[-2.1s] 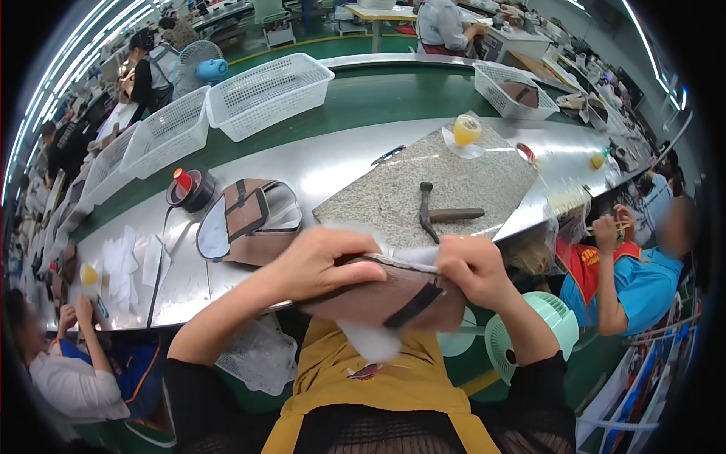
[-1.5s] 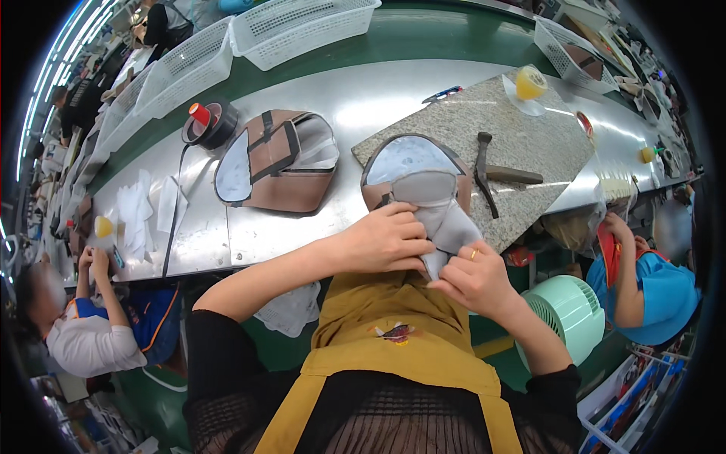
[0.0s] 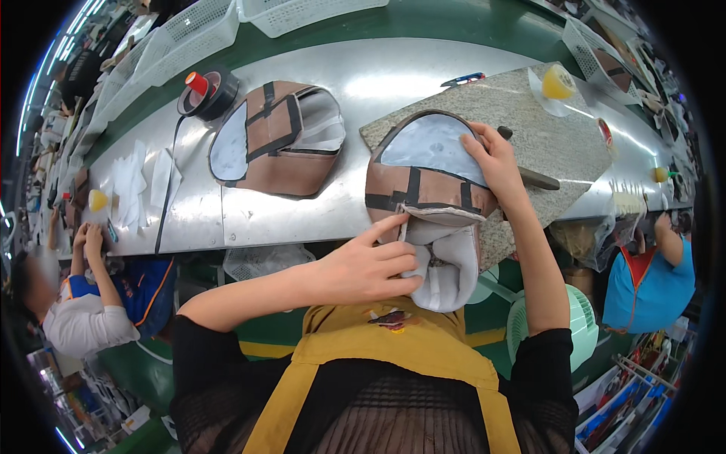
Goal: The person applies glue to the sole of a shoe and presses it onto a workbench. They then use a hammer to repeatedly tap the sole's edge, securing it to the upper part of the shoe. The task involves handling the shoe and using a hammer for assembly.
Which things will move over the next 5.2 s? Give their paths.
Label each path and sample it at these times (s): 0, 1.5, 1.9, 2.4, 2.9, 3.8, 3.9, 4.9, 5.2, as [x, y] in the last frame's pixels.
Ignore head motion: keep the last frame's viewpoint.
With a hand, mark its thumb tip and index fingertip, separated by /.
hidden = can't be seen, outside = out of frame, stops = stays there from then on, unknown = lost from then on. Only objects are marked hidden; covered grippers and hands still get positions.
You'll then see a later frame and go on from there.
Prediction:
brown shoe upper with grey lining: [431, 204] [431, 167] [431, 167] [431, 167] [431, 167] [431, 167] [431, 167] outside outside
yellow glue bottle: [557, 83] [563, 84] [556, 84] [616, 133] [605, 225] [528, 220] stops
small white sheet: [548, 99] [548, 99] [548, 99] [541, 89] [516, 110] [547, 102] [545, 96] [538, 89] [538, 89]
left hand: [396, 283]/[412, 280] [507, 121]/[513, 114] [520, 112]/[527, 109] [517, 89]/[527, 86] [501, 88]/[506, 82] [524, 100]/[525, 99] [529, 92]/[530, 88] outside [306, 73]/[302, 63]
right hand: [463, 137]/[462, 128] [565, 93]/[576, 71] [545, 79]/[556, 65] [628, 125]/[611, 115] [618, 220]/[596, 193] [541, 221]/[505, 195] [545, 217]/[505, 190] [549, 209]/[518, 182] [551, 211]/[518, 185]

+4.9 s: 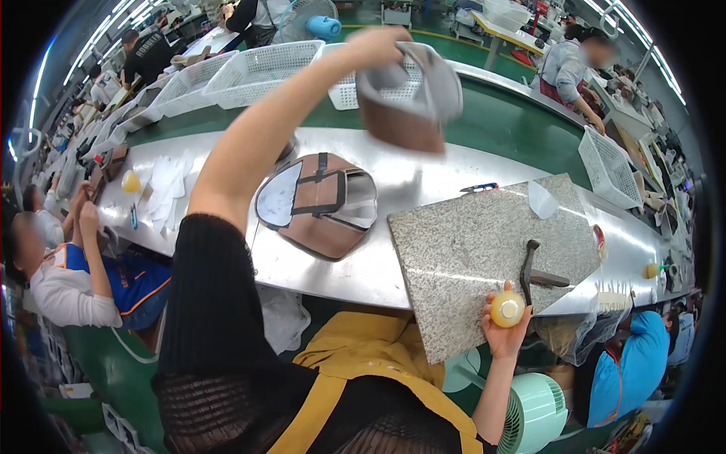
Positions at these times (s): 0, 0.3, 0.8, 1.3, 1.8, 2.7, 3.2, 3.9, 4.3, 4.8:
brown shoe upper with grey lining: [406, 96] [365, 80] [365, 80] [365, 80] [365, 80] [365, 80] hidden hidden hidden hidden
brown shoe upper with grey lining: [318, 204] [318, 204] [320, 203] [459, 275] [451, 277] [451, 282] stops
yellow glue bottle: [507, 309] [509, 311] [505, 307] [509, 315] [507, 322] [503, 282] [494, 255] [490, 295] [488, 314] [502, 306]
left hand: [401, 60]/[411, 44] [361, 157]/[359, 146] [342, 233]/[351, 226] [398, 237]/[403, 238] [433, 251]/[454, 261] [452, 281]/[464, 260] [449, 284]/[459, 265] [448, 302]/[457, 266] stops
right hand: [531, 306]/[509, 282] [533, 308]/[509, 285] [531, 305]/[505, 281] [535, 314]/[512, 287] [535, 318]/[511, 294] [489, 288]/[514, 257] [483, 261]/[497, 229] [479, 304]/[494, 266] [479, 323]/[492, 284] [491, 313]/[504, 275]

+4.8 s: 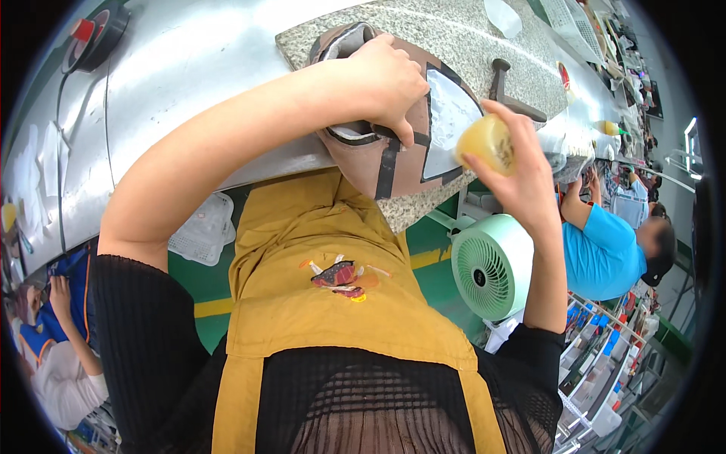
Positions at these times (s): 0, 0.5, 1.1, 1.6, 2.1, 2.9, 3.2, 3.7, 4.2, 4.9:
yellow glue bottle: [485, 145] [465, 65] [499, 119] [499, 98] [479, 150] [476, 165] [501, 115] [454, 60] [481, 101] [474, 151]
right hand: [470, 155]/[484, 101] [448, 73]/[464, 29] [482, 129]/[500, 77] [487, 107]/[498, 57] [467, 162]/[469, 107] [460, 175]/[481, 118] [482, 118]/[508, 76] [440, 70]/[457, 25] [461, 112]/[477, 64] [462, 165]/[477, 111]

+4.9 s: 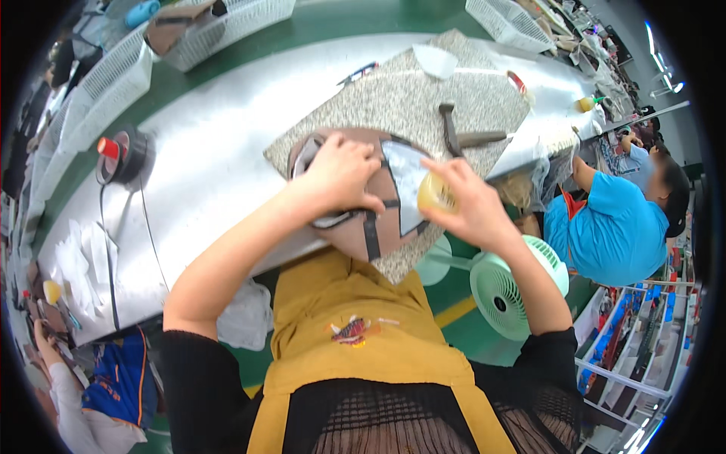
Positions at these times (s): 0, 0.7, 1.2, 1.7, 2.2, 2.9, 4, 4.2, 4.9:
brown shoe upper with grey lining: [361, 193] [357, 165] [359, 162] [358, 169] [374, 169] [372, 180] [403, 198] [420, 233] [472, 320]
yellow glue bottle: [438, 195] [443, 52] stops
hammer: [465, 140] [465, 140] [465, 140] [476, 123] stops
left hand: [378, 211]/[372, 160] [370, 178]/[352, 137] [339, 151]/[332, 116] [298, 185]/[301, 163] [286, 145]/[316, 133] [287, 181]/[317, 167] [289, 180]/[321, 179] [333, 192]/[364, 193] [427, 296]/[425, 283]
right hand: [430, 212]/[427, 162] [428, 56]/[442, 30] [444, 91]/[454, 68] [461, 137]/[464, 117] [431, 198]/[431, 180] [433, 201]/[439, 188] [482, 204]/[489, 180] [510, 210]/[520, 183] [499, 290]/[490, 294]

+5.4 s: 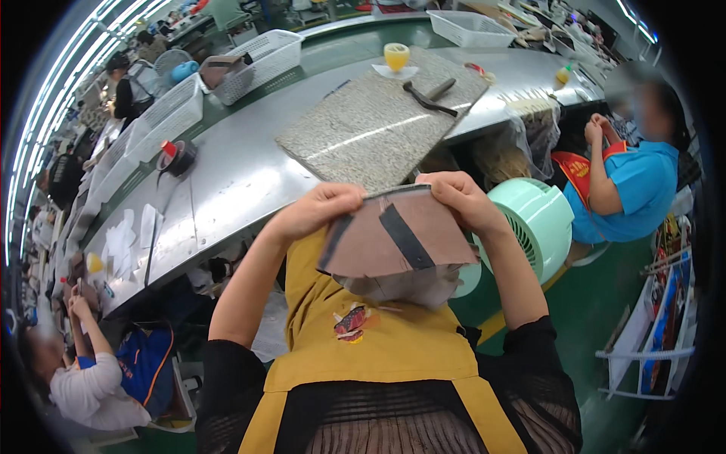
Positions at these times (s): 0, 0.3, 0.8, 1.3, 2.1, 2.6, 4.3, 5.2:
brown shoe upper with grey lining: [395, 241] [373, 226] [388, 240] [374, 256] [410, 249] [406, 246] [356, 251] [337, 252]
left hand: [359, 195]/[355, 214] [332, 181]/[339, 203] [360, 227]/[366, 214] [342, 249]/[344, 238] [384, 254]/[384, 248] [384, 241]/[381, 234] [326, 220]/[317, 239] [300, 204]/[300, 222]
right hand: [426, 183]/[426, 203] [411, 174]/[416, 193] [375, 210]/[380, 216] [386, 241]/[386, 240] [559, 169]/[564, 166] [561, 177]/[567, 170] [540, 191]/[548, 177] [478, 164]/[475, 164]

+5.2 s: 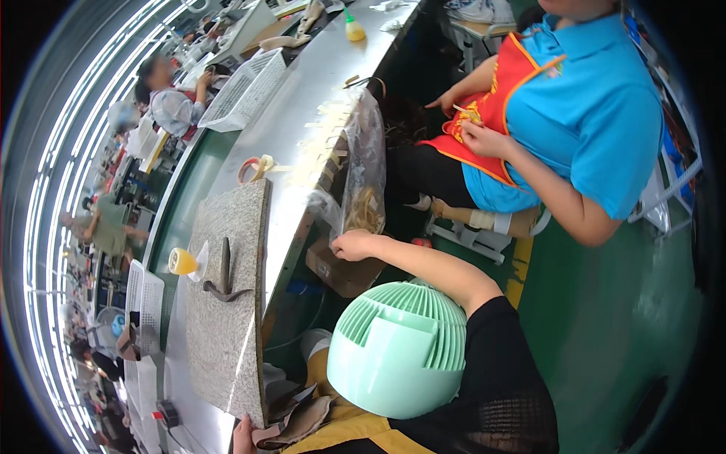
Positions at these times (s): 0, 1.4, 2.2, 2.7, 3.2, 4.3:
brown shoe upper with grey lining: [293, 420] [296, 437] [296, 450] [307, 438] [279, 424] [277, 426]
left hand: [242, 414]/[253, 422] [296, 437]/[294, 428] [281, 443]/[278, 430] [287, 445]/[287, 433] [261, 419]/[255, 413] [262, 409]/[263, 403]
right hand: [338, 255]/[338, 253] [270, 359]/[260, 342] [297, 444]/[302, 429] [302, 431]/[306, 419] [285, 408]/[288, 401] [270, 402]/[270, 398]

